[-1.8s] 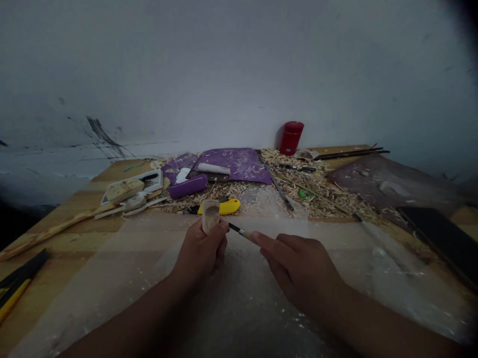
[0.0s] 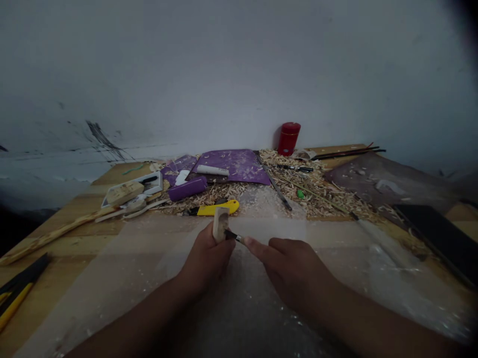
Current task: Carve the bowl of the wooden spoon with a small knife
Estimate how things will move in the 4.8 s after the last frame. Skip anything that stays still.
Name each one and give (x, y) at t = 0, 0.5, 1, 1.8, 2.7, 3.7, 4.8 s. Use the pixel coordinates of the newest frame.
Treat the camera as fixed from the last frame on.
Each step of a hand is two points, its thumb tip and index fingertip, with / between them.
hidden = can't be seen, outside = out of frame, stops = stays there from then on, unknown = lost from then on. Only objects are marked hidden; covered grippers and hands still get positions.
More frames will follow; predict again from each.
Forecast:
small wooden spoon: (220, 226) (219, 226) (219, 226) (220, 227) (220, 230) (220, 235) (212, 228)
wooden-handled carving knife: (242, 241) (241, 242) (239, 241) (251, 236) (242, 247) (234, 238) (239, 247)
right hand: (268, 257)/(246, 241) (264, 262)/(243, 244) (263, 261)/(242, 243) (262, 245)/(247, 231) (269, 266)/(242, 247) (256, 264)/(236, 240) (268, 264)/(242, 245)

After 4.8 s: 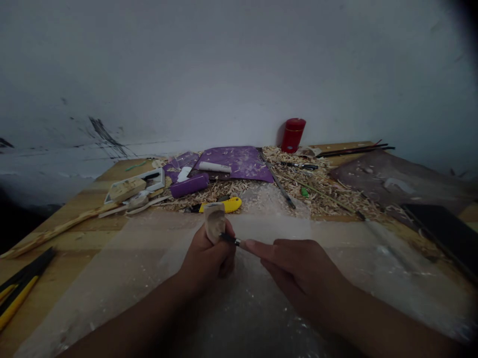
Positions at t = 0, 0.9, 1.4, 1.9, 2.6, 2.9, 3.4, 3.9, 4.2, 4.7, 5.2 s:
small wooden spoon: (214, 226) (218, 224) (217, 224) (225, 210) (211, 199) (199, 198) (195, 201) (199, 199) (205, 205) (233, 219) (254, 250)
wooden-handled carving knife: (242, 245) (240, 247) (252, 233) (281, 209) (277, 237) (262, 208) (264, 202) (297, 196) (259, 211) (272, 218) (272, 223)
left hand: (234, 246)/(230, 235) (239, 247)/(232, 235) (237, 235)/(230, 232) (226, 222)/(228, 217) (223, 207)/(219, 201) (213, 204)/(212, 198) (217, 207)/(214, 213) (214, 203)/(214, 202) (220, 208)/(222, 216) (246, 234)/(246, 228) (264, 266)/(269, 252)
right hand: (271, 263)/(245, 243) (263, 267)/(240, 250) (265, 247)/(252, 231) (281, 223)/(276, 215) (287, 258)/(285, 262) (258, 217)/(254, 210) (253, 221)/(247, 216) (282, 209)/(274, 203) (254, 225)/(249, 226) (275, 232)/(268, 219) (269, 236)/(270, 236)

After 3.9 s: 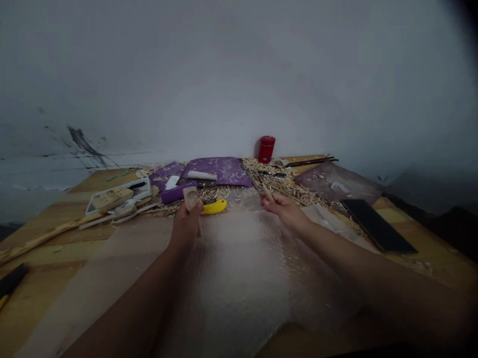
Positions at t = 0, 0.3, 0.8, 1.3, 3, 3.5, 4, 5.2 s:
small wooden spoon: (191, 202) (198, 206) (221, 216) (238, 240) (228, 220) (225, 221) (224, 222) (215, 215)
wooden-handled carving knife: (269, 196) (241, 209) (251, 213) (251, 217) (237, 233) (234, 233) (233, 234) (248, 215)
left hand: (204, 205)/(204, 205) (211, 208)/(212, 214) (232, 227)/(231, 223) (246, 250)/(249, 241) (234, 219)/(236, 226) (235, 220)/(237, 228) (233, 219)/(236, 226) (225, 220)/(224, 220)
right hand: (258, 206)/(253, 203) (237, 220)/(234, 222) (253, 223)/(248, 214) (249, 227)/(250, 227) unknown

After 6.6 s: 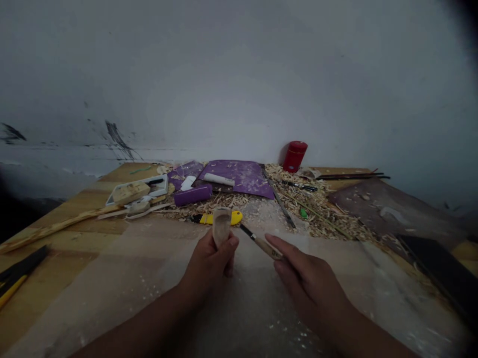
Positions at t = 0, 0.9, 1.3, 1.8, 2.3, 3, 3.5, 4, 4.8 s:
small wooden spoon: (221, 230) (228, 235) (231, 237) stops
wooden-handled carving knife: (264, 245) (250, 256) (248, 256) (247, 256) (248, 258) (251, 259) (247, 258) (247, 254) (246, 253)
left hand: (236, 238)/(232, 245) (243, 247)/(237, 249) (244, 251)/(238, 250) (243, 253)/(239, 248) (247, 253)/(240, 254) (249, 258)/(241, 253) (248, 255)/(246, 243) (250, 253)/(245, 243) (247, 251)/(245, 238)
right hand: (277, 267)/(263, 240) (276, 284)/(252, 256) (268, 285)/(247, 255) (265, 282)/(246, 253) (271, 286)/(249, 256) (278, 288)/(253, 258) (275, 291)/(250, 260) (274, 286)/(249, 257) (268, 279)/(248, 254)

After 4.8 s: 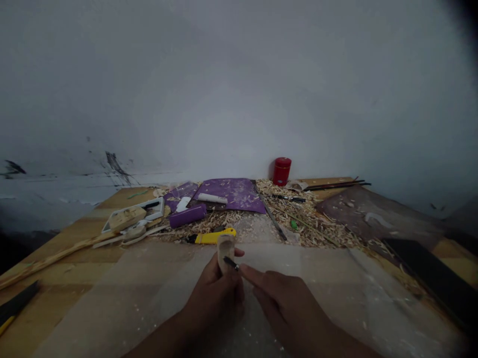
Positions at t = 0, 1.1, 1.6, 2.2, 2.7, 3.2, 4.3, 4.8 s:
left hand: (239, 267)/(238, 254) (236, 262)/(235, 266) (236, 265)/(235, 265) (237, 266)/(237, 268) (242, 263)/(239, 270) (244, 275)/(241, 264) (246, 269)/(238, 269) (245, 271)/(237, 267)

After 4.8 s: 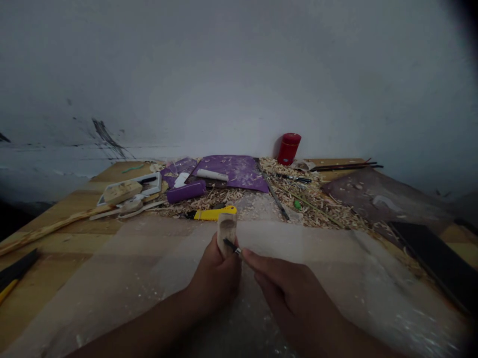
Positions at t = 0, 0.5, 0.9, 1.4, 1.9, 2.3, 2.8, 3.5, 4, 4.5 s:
left hand: (245, 248)/(236, 244) (248, 250)/(236, 247) (242, 260)/(235, 251) (245, 253)/(238, 248) (249, 246)/(240, 247) (238, 257)/(231, 248) (241, 252)/(233, 250) (242, 249)/(238, 245) (240, 253)/(232, 246) (241, 253)/(236, 243)
right hand: (260, 277)/(240, 254) (254, 270)/(237, 245) (265, 280)/(240, 253) (256, 281)/(236, 255) (252, 275)/(236, 244) (261, 283)/(239, 255) (261, 284)/(238, 254) (254, 273)/(237, 244) (266, 275)/(241, 250) (262, 282)/(238, 256)

